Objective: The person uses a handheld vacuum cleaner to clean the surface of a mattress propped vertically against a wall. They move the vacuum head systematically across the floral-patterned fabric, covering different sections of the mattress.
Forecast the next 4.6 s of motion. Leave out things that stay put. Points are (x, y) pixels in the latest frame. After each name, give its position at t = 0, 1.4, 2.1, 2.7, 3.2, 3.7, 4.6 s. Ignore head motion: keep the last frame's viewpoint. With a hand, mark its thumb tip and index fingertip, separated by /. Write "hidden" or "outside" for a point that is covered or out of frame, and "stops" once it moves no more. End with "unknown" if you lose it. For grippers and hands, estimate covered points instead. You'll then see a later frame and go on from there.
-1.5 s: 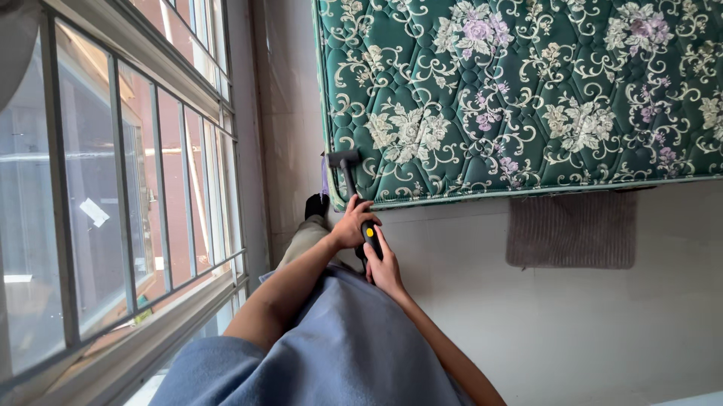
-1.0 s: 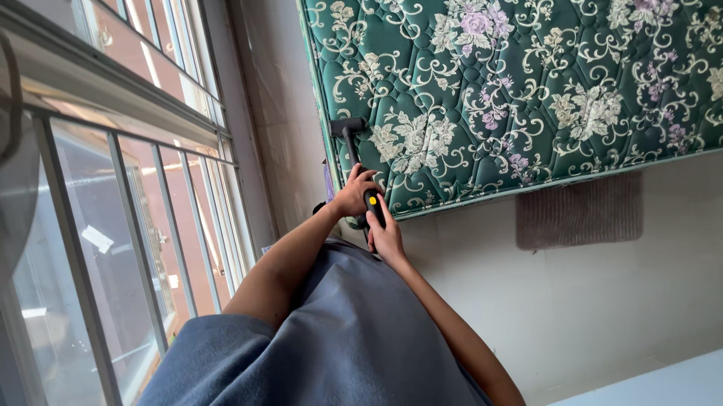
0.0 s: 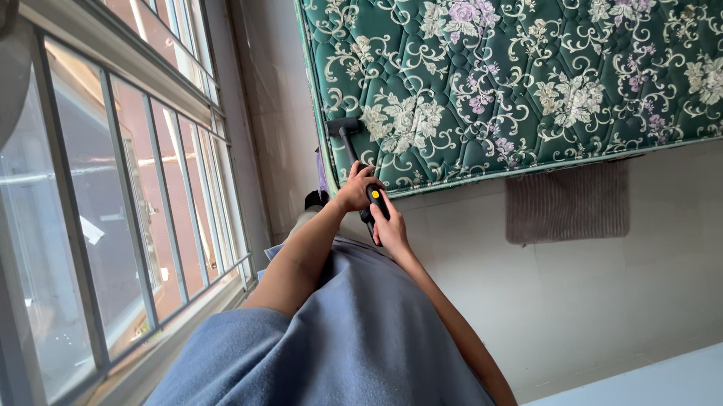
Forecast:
black handheld vacuum cleaner: (365, 179) (360, 119) (366, 130) (382, 187) (379, 173) (367, 117) (357, 95)
left hand: (375, 201)/(383, 189) (368, 147)/(377, 138) (376, 158)/(384, 148) (391, 209)/(398, 199) (387, 198)/(395, 188) (377, 146)/(384, 138) (366, 128)/(377, 116)
right hand: (372, 206)/(379, 190) (365, 138)/(373, 128) (373, 154)/(382, 143) (390, 216)/(396, 202) (387, 199)/(392, 187) (374, 141)/(381, 133) (363, 114)/(371, 105)

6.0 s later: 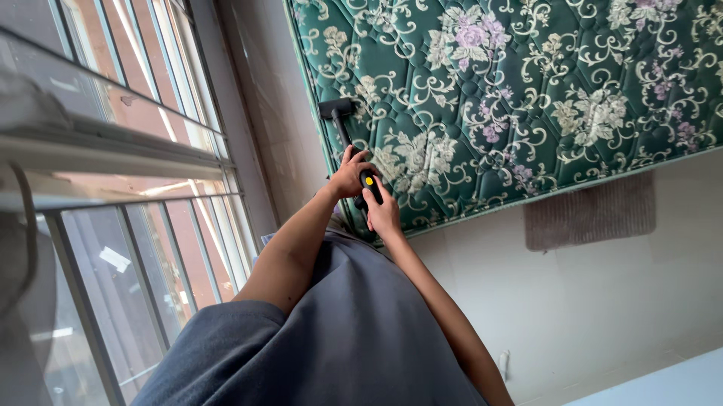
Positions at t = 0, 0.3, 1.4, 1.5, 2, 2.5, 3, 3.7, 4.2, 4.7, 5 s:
black handheld vacuum cleaner: (357, 160) (345, 133) (384, 223) (386, 226) (383, 213) (366, 156) (360, 142) (377, 224) (361, 184) (329, 120) (347, 156)
left hand: (367, 188)/(376, 174) (358, 162)/(366, 150) (395, 244)/(402, 230) (399, 248)/(404, 236) (393, 237)/(399, 224) (373, 187)/(383, 173) (366, 173)/(377, 160) (388, 248)/(396, 235) (377, 205)/(383, 197) (349, 146)/(353, 140) (365, 182)/(369, 176)
right hand: (365, 191)/(370, 176) (352, 159)/(359, 148) (394, 257)/(399, 239) (397, 263)/(402, 245) (391, 247)/(397, 231) (371, 185)/(378, 173) (364, 171)/(373, 160) (386, 260)/(392, 242) (370, 216)/(377, 200) (326, 160)/(337, 130) (347, 199)/(360, 172)

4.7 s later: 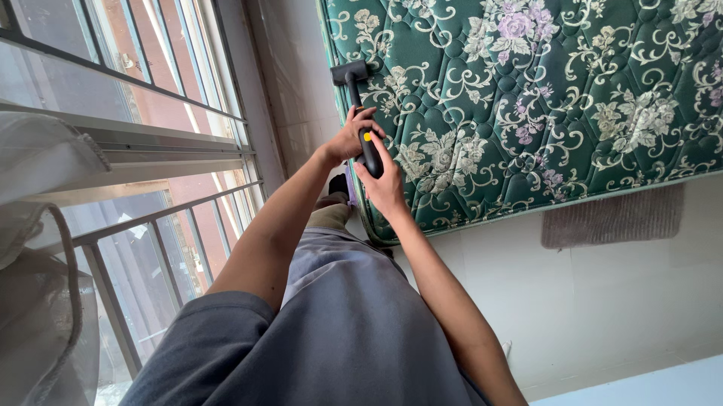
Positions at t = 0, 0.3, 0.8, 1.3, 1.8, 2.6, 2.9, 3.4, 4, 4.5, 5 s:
black handheld vacuum cleaner: (360, 120) (376, 157) (375, 163) (370, 142) (395, 235) (391, 213) (408, 255) (413, 253) (425, 269) (412, 238) (423, 272)
left hand: (377, 145)/(382, 139) (391, 182)/(395, 176) (392, 189)/(395, 181) (389, 164)/(392, 158) (412, 252)/(415, 245) (404, 227)/(409, 221) (421, 272)/(426, 264) (423, 270)/(429, 262) (436, 288)/(440, 279) (420, 255)/(429, 246) (434, 291)/(440, 282)
right hand: (356, 166)/(370, 134) (376, 207)/(390, 178) (375, 213)/(387, 181) (376, 191)/(383, 158) (402, 290)/(411, 263) (398, 270)/(405, 241) (417, 310)/(426, 286) (418, 306)/(430, 281) (433, 325)/(442, 298) (416, 291)/(426, 265) (430, 327)/(441, 301)

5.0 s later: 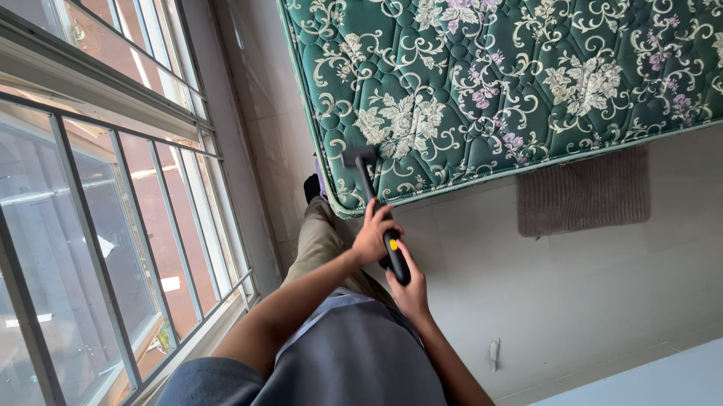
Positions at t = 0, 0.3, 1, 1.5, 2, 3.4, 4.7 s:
black handheld vacuum cleaner: (381, 218) (379, 220) (376, 232) (356, 215) (367, 249) (353, 220) (369, 228)
left hand: (396, 243)/(401, 233) (394, 246)/(399, 235) (389, 255)/(396, 245) (369, 234)/(376, 224) (381, 275)/(389, 262) (364, 244)/(375, 230) (374, 255)/(389, 240)
right hand: (388, 271)/(398, 240) (386, 275)/(396, 243) (385, 287)/(394, 255) (363, 268)/(371, 234) (376, 303)/(387, 269) (359, 274)/(369, 242) (369, 283)/(385, 253)

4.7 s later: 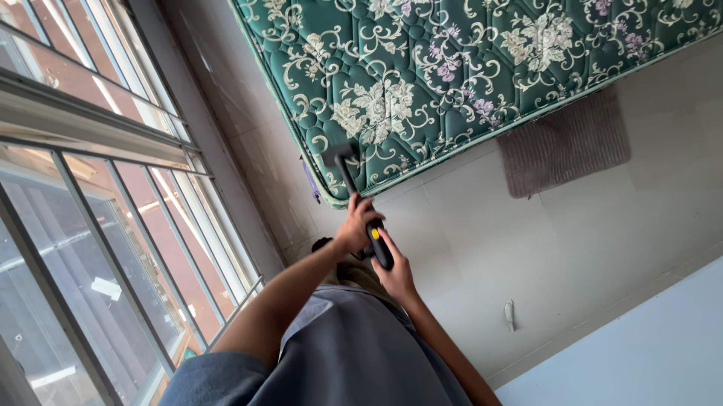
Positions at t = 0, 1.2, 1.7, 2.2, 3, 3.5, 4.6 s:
black handheld vacuum cleaner: (363, 210) (375, 240) (362, 187) (383, 237) (381, 216) (386, 221) (376, 201)
left hand: (372, 235)/(383, 218) (385, 268)/(397, 250) (373, 214)/(381, 199) (395, 265)/(404, 251) (389, 244)/(400, 231) (384, 250)/(402, 242) (373, 218)/(383, 203)
right hand: (372, 258)/(381, 227) (388, 293)/(398, 259) (373, 234)/(382, 203) (394, 289)/(405, 257) (386, 267)/(397, 238) (385, 269)/(398, 243) (361, 241)/(384, 218)

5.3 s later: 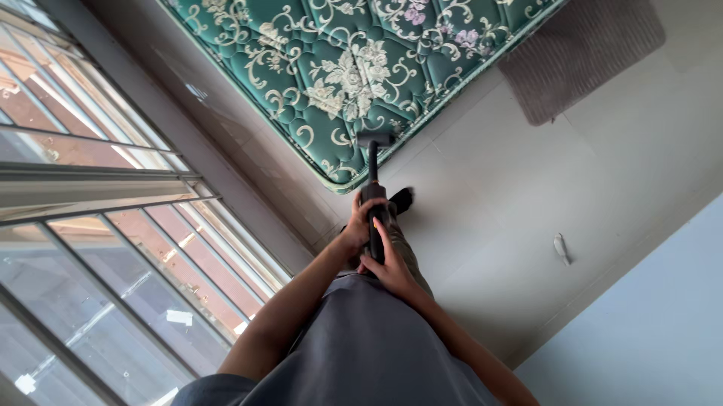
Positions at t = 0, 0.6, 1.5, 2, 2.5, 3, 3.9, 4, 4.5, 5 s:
black handheld vacuum cleaner: (374, 198) (386, 172) (368, 193) (367, 194) (358, 130) (334, 84) (344, 88) (343, 84) (374, 138) (359, 88)
left hand: (382, 226)/(384, 205) (396, 193)/(397, 174) (377, 215)/(384, 198) (381, 220)/(390, 205) (378, 159)/(383, 141) (357, 113)/(361, 95) (361, 122)/(372, 104) (359, 120)/(367, 102) (391, 170)/(398, 157) (373, 118)/(377, 100)
right hand: (362, 255)/(372, 217) (385, 211)/(390, 190) (370, 240)/(376, 211) (377, 245)/(385, 212) (375, 172)/(378, 138) (351, 121)/(354, 91) (348, 123)/(359, 93) (346, 117)/(358, 89) (379, 182)/(394, 149) (358, 120)/(374, 98)

